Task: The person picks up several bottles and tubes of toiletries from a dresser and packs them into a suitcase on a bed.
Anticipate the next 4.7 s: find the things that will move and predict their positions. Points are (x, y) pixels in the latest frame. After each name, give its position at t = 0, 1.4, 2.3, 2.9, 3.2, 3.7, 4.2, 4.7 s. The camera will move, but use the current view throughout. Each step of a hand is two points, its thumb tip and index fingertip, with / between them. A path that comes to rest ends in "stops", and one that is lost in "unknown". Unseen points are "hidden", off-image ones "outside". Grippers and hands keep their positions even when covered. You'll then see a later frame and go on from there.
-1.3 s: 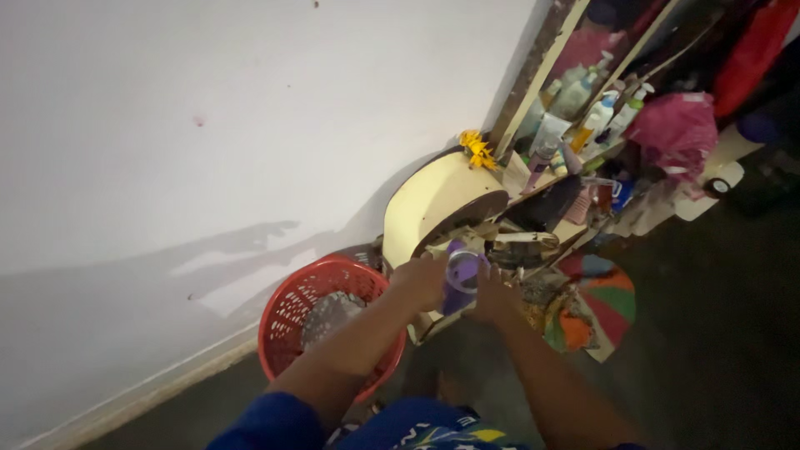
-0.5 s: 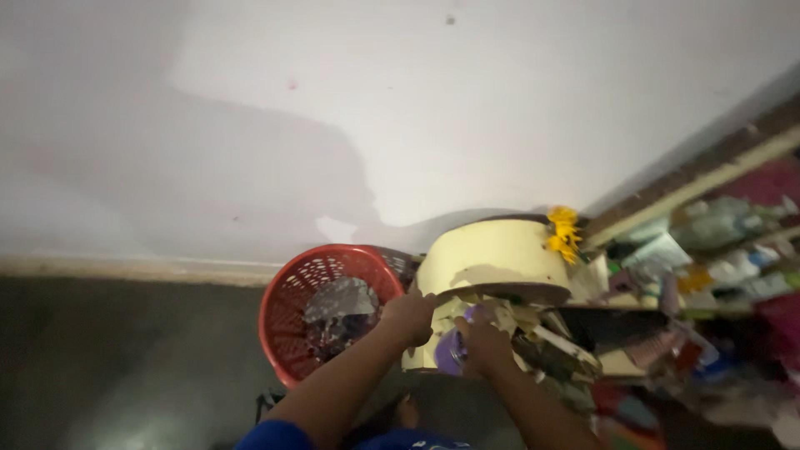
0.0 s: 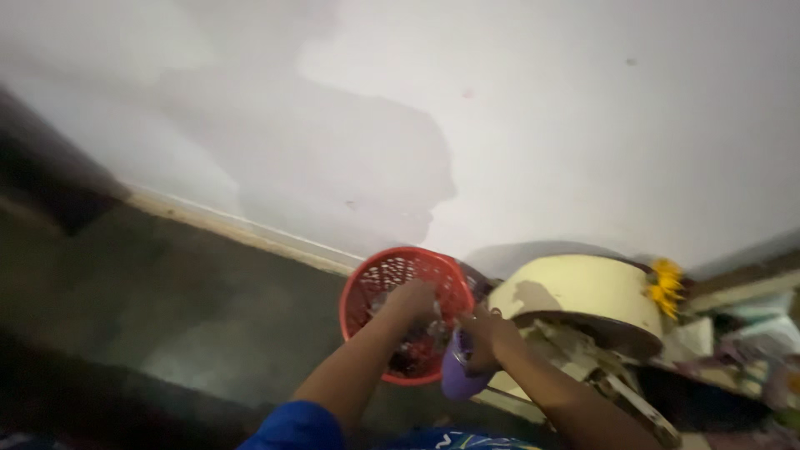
purple tumbler with handle and clear lid: (462, 366) (46, 286) outside outside outside outside outside hidden
left hand: (436, 315)/(431, 298) (50, 306)/(30, 294) outside outside outside outside outside outside
right hand: (472, 373)/(459, 314) (26, 281)/outside outside outside outside outside outside unknown

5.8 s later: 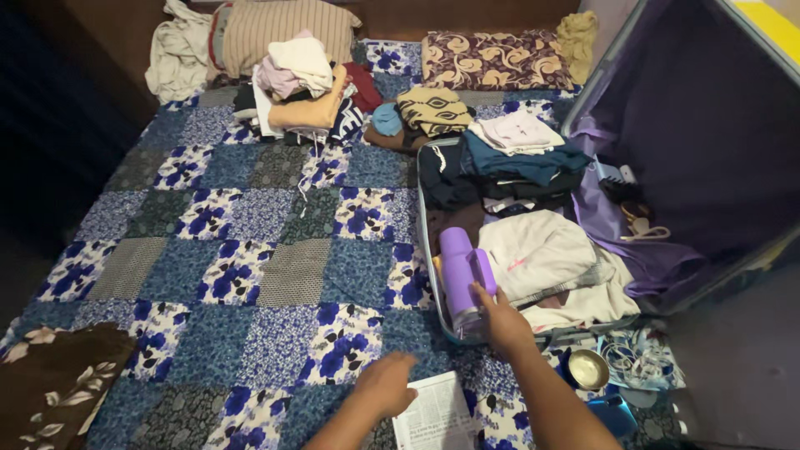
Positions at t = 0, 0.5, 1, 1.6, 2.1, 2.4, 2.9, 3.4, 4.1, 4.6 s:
purple tumbler with handle and clear lid: (462, 281) (449, 299) (476, 251) (480, 271) (450, 360) (455, 372) (457, 354) (504, 367) (515, 376) (515, 373)
left hand: (414, 394)/(413, 358) (412, 397)/(412, 362) (410, 398)/(406, 366) (403, 408)/(400, 374) (464, 430)/(431, 327) (461, 436)/(446, 338) (442, 416)/(429, 334) (476, 426)/(471, 344) (478, 434)/(481, 365) (452, 430)/(451, 381)
right hand: (485, 324)/(474, 286) (462, 330)/(473, 303) (501, 272)/(485, 275) (504, 295)/(493, 297) (476, 365)/(470, 374) (478, 381)/(475, 388) (488, 367)/(481, 375) (544, 375)/(533, 381) (533, 386)/(537, 401) (516, 419)/(524, 409)

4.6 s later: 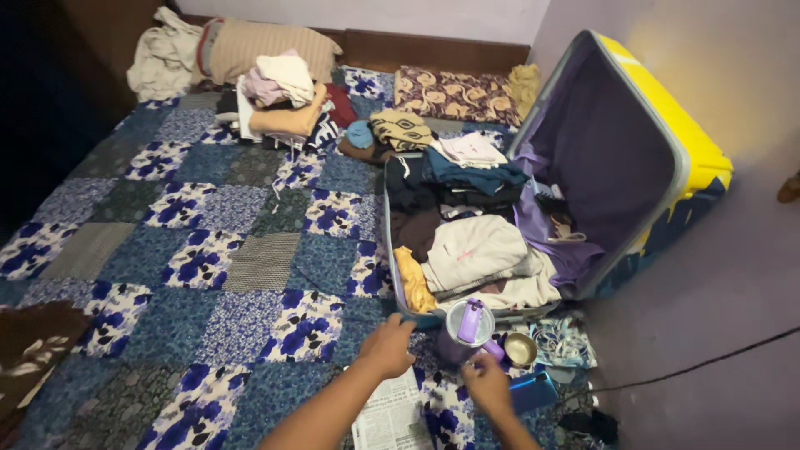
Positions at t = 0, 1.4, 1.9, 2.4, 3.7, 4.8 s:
left hand: (411, 360)/(412, 323) outside outside outside unknown
right hand: (464, 368)/(472, 362) outside outside outside outside unknown

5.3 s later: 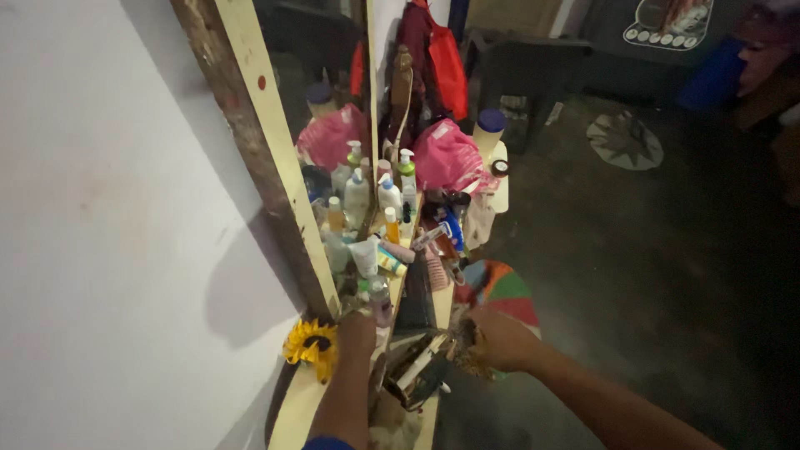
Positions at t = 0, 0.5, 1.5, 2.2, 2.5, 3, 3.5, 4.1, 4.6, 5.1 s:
white tube with blue cap: hidden (365, 314) (341, 301) (391, 276) (382, 278) (374, 287) (346, 273) (382, 288) (390, 310) (386, 312)
pink body mist bottle: (380, 301) (380, 301) (386, 284) (406, 272) (395, 275) (391, 276) (406, 260) (391, 254) stops
left hand: (373, 315)/(367, 317) (355, 305)/(354, 302) (321, 282)/(308, 282) (365, 233)/(383, 242) (361, 238)/(387, 249) (355, 257)/(372, 259) (333, 266)/(341, 250) (400, 263)/(378, 256) (410, 262)/(389, 261) (407, 262)/(386, 261)
right hand: (470, 346)/(471, 332) (426, 317)/(417, 275) (390, 280)/(385, 257) (387, 207)/(373, 222) (393, 212)/(373, 232) (380, 232)/(379, 224) (391, 199)/(371, 223) (387, 188)/(364, 207) (381, 192)/(360, 206) (377, 191)/(358, 202)

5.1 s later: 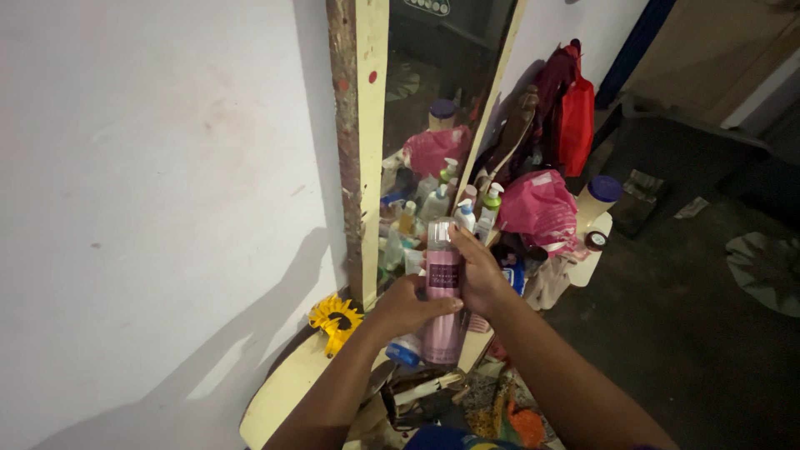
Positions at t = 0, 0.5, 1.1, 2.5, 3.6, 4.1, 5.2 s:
white tube with blue cap: (406, 342) (404, 344) (407, 340) (366, 350) (341, 368) (342, 369) (377, 365)
pink body mist bottle: (441, 294) (441, 296) (438, 302) (373, 316) (355, 324) (359, 324) (389, 328)
white Bioderma Atoderm tube with blue cap: (418, 269) (418, 269) (418, 269) (418, 269) (418, 269) (418, 269) (452, 288)
left hand: (457, 306)/(442, 297) (457, 308)/(440, 299) (454, 291)/(442, 294) (384, 313)/(376, 309) (371, 323)/(360, 314) (373, 324)/(351, 309) (389, 301)/(398, 305)
right hand: (456, 226)/(435, 230) (458, 229)/(437, 231) (452, 237)/(434, 235) (445, 327)/(432, 298) (437, 274)/(434, 271) (440, 267)/(436, 264) (461, 202)/(438, 201)

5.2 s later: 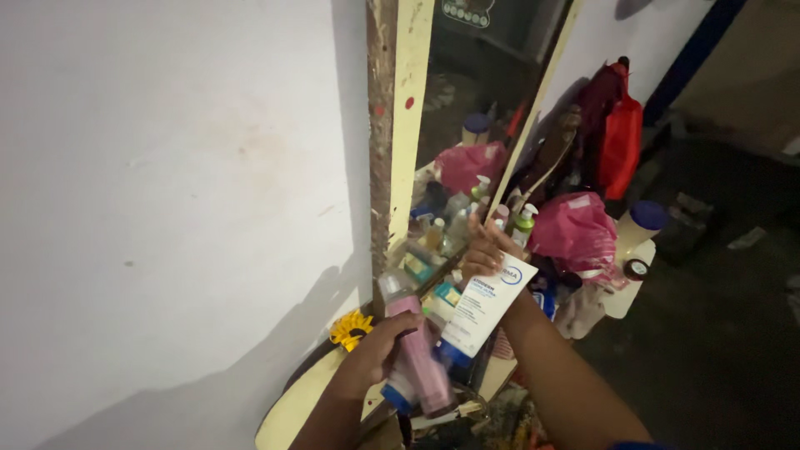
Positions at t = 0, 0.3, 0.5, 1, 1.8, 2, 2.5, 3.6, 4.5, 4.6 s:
white tube with blue cap: (402, 382) (411, 399) (428, 380) (411, 385) (400, 369) (396, 367) (395, 373) (377, 376) (371, 371) (371, 371)
pink body mist bottle: (416, 345) (425, 349) (428, 343) (430, 342) (400, 325) (403, 327) (410, 327) (410, 348) (404, 342) (406, 343)
white Bioderma Atoderm tube with blue cap: (484, 307) (468, 298) (457, 289) (457, 306) (448, 293) (445, 295) (443, 293) (436, 295) (430, 301) (430, 301)
left hand: (417, 318)/(424, 322) (420, 312)/(436, 320) (415, 309)/(433, 315) (434, 321)/(437, 317) (390, 300)/(410, 299) (399, 302)/(412, 300) (400, 287)/(366, 276) (410, 284)/(422, 278) (441, 296)/(438, 288) (444, 297)/(441, 289)
right hand: (495, 221)/(472, 219) (501, 207)/(451, 217) (486, 226)/(451, 235) (448, 265)/(433, 262) (444, 242)/(428, 235) (440, 245)/(426, 235) (440, 243)/(427, 231) (435, 243)/(424, 232) (423, 250)/(413, 244) (422, 248)/(412, 244)

